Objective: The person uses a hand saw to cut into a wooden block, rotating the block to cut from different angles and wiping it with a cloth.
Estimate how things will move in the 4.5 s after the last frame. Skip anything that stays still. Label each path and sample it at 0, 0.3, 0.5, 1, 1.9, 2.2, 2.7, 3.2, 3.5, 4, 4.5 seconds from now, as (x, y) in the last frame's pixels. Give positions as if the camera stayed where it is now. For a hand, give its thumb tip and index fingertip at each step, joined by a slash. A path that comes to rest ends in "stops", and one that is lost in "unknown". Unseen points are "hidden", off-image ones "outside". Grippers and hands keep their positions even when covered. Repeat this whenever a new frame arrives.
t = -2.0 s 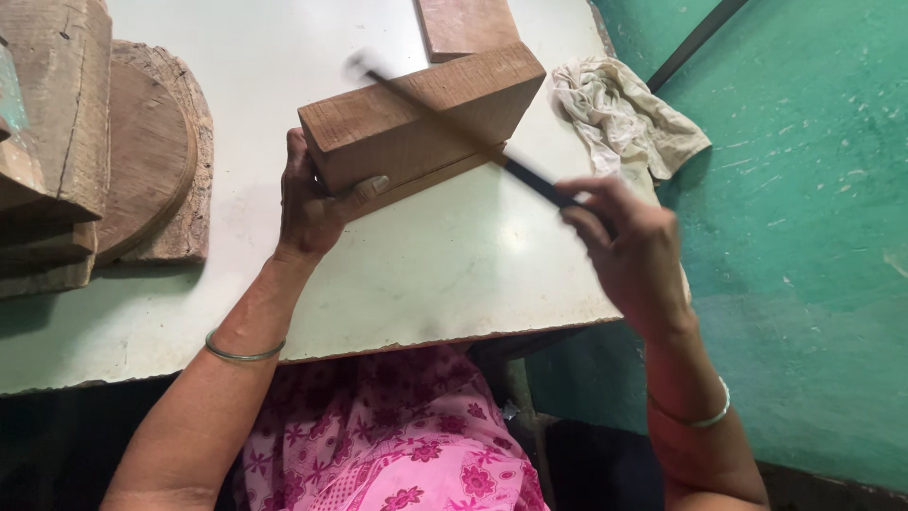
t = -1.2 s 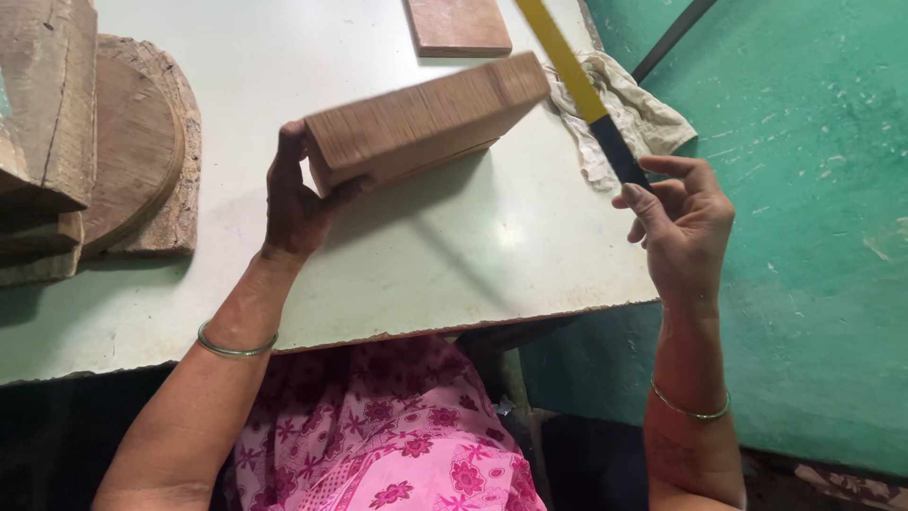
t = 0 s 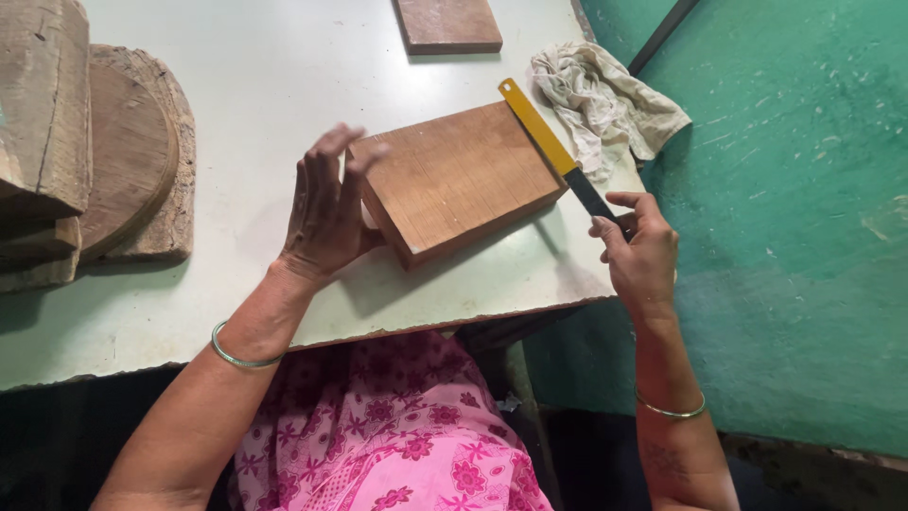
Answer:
thick rectangular wooden block: (457, 180) (452, 169) (438, 164) (450, 155) (406, 163) (422, 155) (421, 156) (425, 156) (421, 158) (409, 153) (370, 147)
yellow and black hacksaw blade: (563, 162) (523, 153) (506, 151) (501, 141) (525, 126) (480, 141) (523, 165) (488, 179) (564, 136) (535, 132) (472, 187)
left hand: (406, 238)/(379, 152) (397, 220)/(331, 120) (369, 199)/(319, 119) (342, 173)/(329, 125) (330, 186)/(302, 134) (362, 202)/(312, 144) (361, 203)/(311, 149) (368, 208)/(315, 154) (364, 202)/(320, 148) (350, 187)/(302, 140) (280, 148)/(260, 151)
right hand: (591, 216)/(605, 197) (550, 220)/(563, 200) (533, 224)/(542, 206) (517, 229)/(519, 214) (543, 224)/(548, 203) (563, 244)/(565, 214) (592, 246)/(594, 217) (573, 250)/(574, 220) (601, 219)/(608, 195) (581, 222)/(587, 212) (522, 260)/(520, 248)

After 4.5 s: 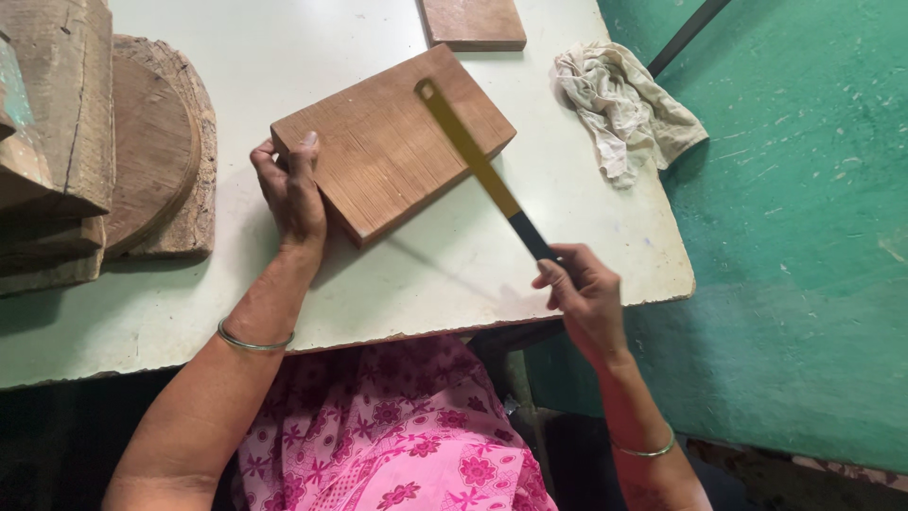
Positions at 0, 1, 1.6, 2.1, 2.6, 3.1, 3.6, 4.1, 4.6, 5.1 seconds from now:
yellow and black hacksaw blade: (498, 189) (526, 143) (420, 160) (426, 160) (452, 137) (479, 128) (442, 153) (423, 156) (445, 141) (452, 139)
left hand: (309, 138)/(288, 139) (290, 133)/(292, 132) (276, 128)/(292, 132) (273, 130)/(291, 129) (273, 130)/(291, 129) (276, 129)/(292, 130) (276, 131)/(292, 130) (276, 129)/(293, 130) stops
right hand: (543, 265)/(541, 253) (553, 202)/(562, 188) (497, 211)/(499, 191) (500, 205)/(501, 190) (504, 186)/(508, 170) (518, 181)/(526, 164) (503, 200)/(508, 182) (493, 205)/(499, 193) (498, 196)/(513, 191) (510, 196)/(518, 183)

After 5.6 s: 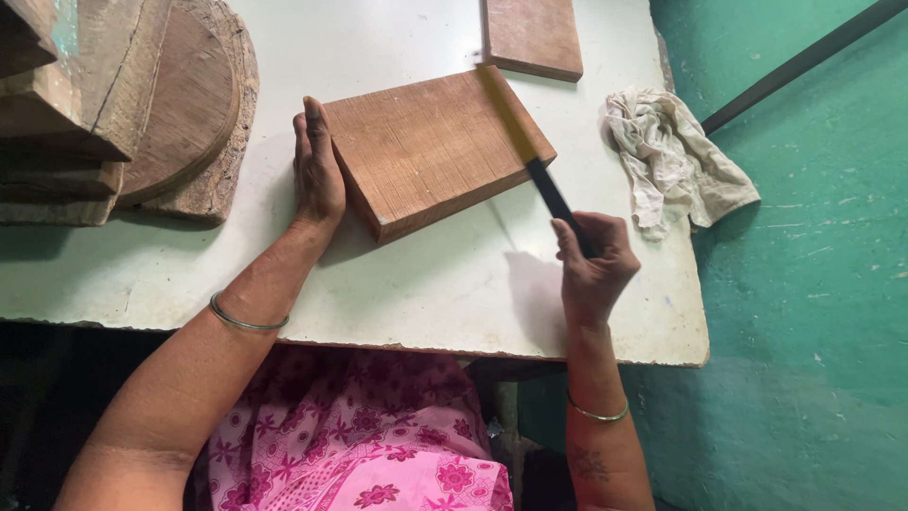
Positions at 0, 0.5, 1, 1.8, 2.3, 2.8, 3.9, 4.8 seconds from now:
yellow and black hacksaw blade: (533, 162) (499, 171) (466, 178) (494, 161) (471, 176) (471, 172) (498, 161) (478, 171)
left hand: (313, 114)/(298, 110) (314, 111)/(320, 108) (315, 114)/(329, 116) stops
right hand: (556, 221)/(577, 215) (542, 231)/(559, 222) (537, 227)/(554, 222) (534, 228)/(546, 227) (527, 234)/(541, 238) (532, 231)/(547, 234) (539, 226)/(552, 232) (533, 233)/(547, 237)

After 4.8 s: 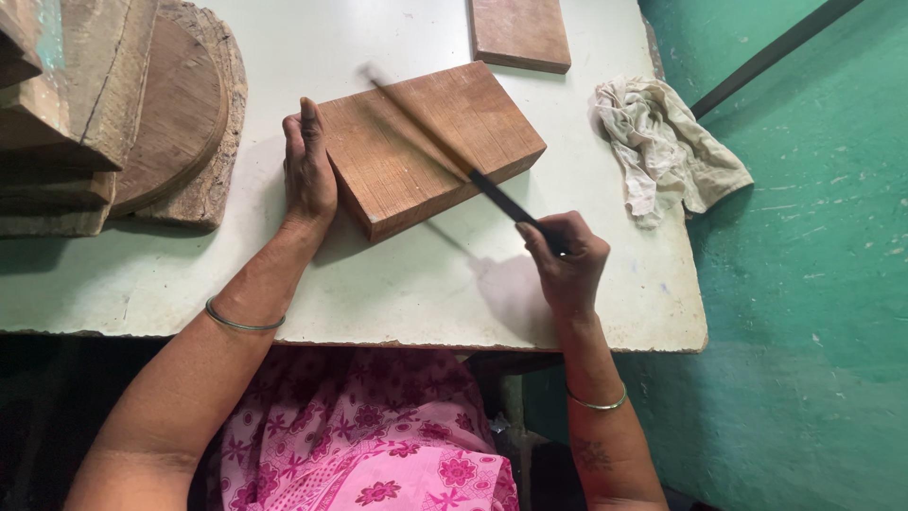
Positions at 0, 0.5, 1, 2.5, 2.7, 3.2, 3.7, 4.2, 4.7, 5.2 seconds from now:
yellow and black hacksaw blade: (465, 165) (463, 165) (502, 152) (477, 158) (448, 172) (505, 146) (475, 156) (461, 160) (492, 150) (493, 150)

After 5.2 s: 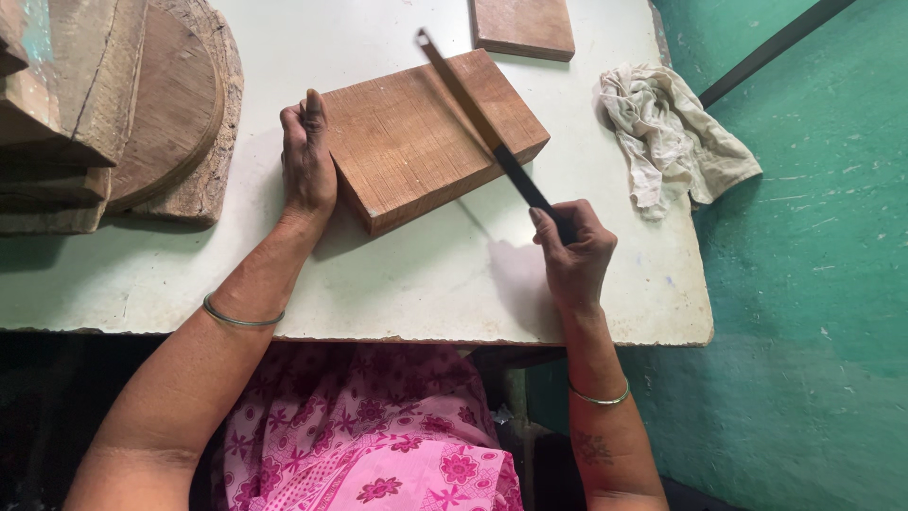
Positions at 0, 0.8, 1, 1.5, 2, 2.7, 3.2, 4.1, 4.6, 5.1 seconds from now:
thick rectangular wooden block: (428, 138) (426, 138) (426, 137) (428, 138) (429, 137) (428, 136) (428, 136) (466, 161) stops
yellow and black hacksaw blade: (495, 142) (445, 159) (501, 138) (479, 146) (481, 142) (450, 159) (456, 157) (599, 127) (587, 163) (631, 170)
left hand: (310, 101)/(321, 115) (306, 101)/(320, 113) (302, 102)/(318, 109) (303, 102)/(319, 111) (303, 102)/(321, 111) (301, 103)/(317, 105) (305, 105)/(318, 113) (418, 192)/(352, 95) (425, 198)/(366, 112) (390, 203)/(368, 113)
right hand: (536, 210)/(543, 217) (517, 220)/(527, 224) (531, 207)/(538, 213) (530, 213)/(534, 217) (534, 206)/(537, 212) (523, 216)/(530, 220) (525, 213)/(531, 217) (622, 227)/(620, 240) (625, 262)/(626, 270) (653, 262)/(643, 268)

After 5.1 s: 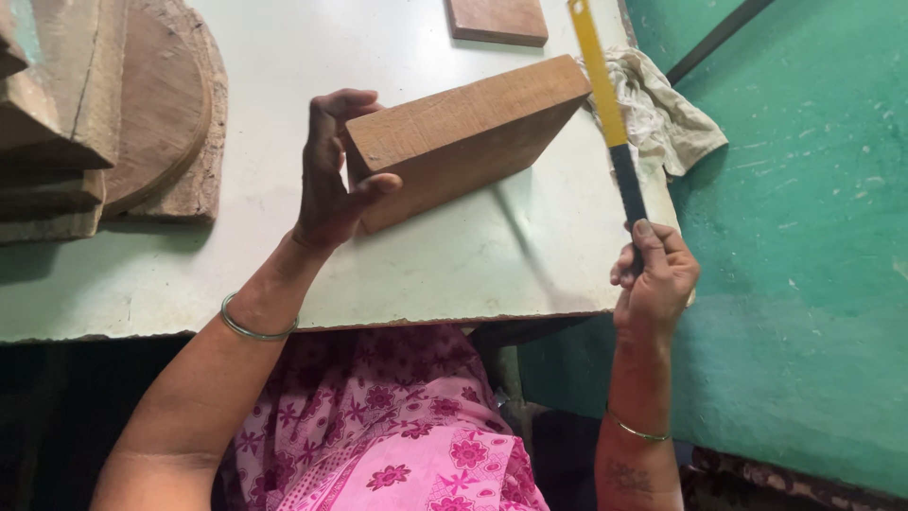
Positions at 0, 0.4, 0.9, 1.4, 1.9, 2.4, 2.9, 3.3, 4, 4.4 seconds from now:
thick rectangular wooden block: (461, 138) (458, 135) (461, 139) (473, 145) (511, 146) (496, 135) (497, 137) (493, 134) (481, 120) (475, 134)
yellow and black hacksaw blade: (616, 139) (586, 179) (558, 195) (554, 169) (587, 120) (638, 186) (576, 225) (596, 219) (576, 222) (606, 225)
left hand: (399, 185)/(366, 102) (375, 183)/(364, 114) (388, 186)/(367, 128) (447, 238)/(393, 171) (483, 211)/(514, 91) (486, 156)/(478, 71) (487, 155)/(481, 64) (486, 150)/(483, 56) (500, 131)/(474, 51) (485, 126)/(457, 57)
right hand: (644, 224)/(634, 231) (612, 248)/(600, 251) (595, 259)/(585, 266) (587, 231)/(578, 234) (614, 190)/(601, 194) (646, 275)/(631, 274) (596, 291)/(579, 289) (610, 292)/(592, 286) (598, 289)/(582, 286) (614, 292)/(597, 284)

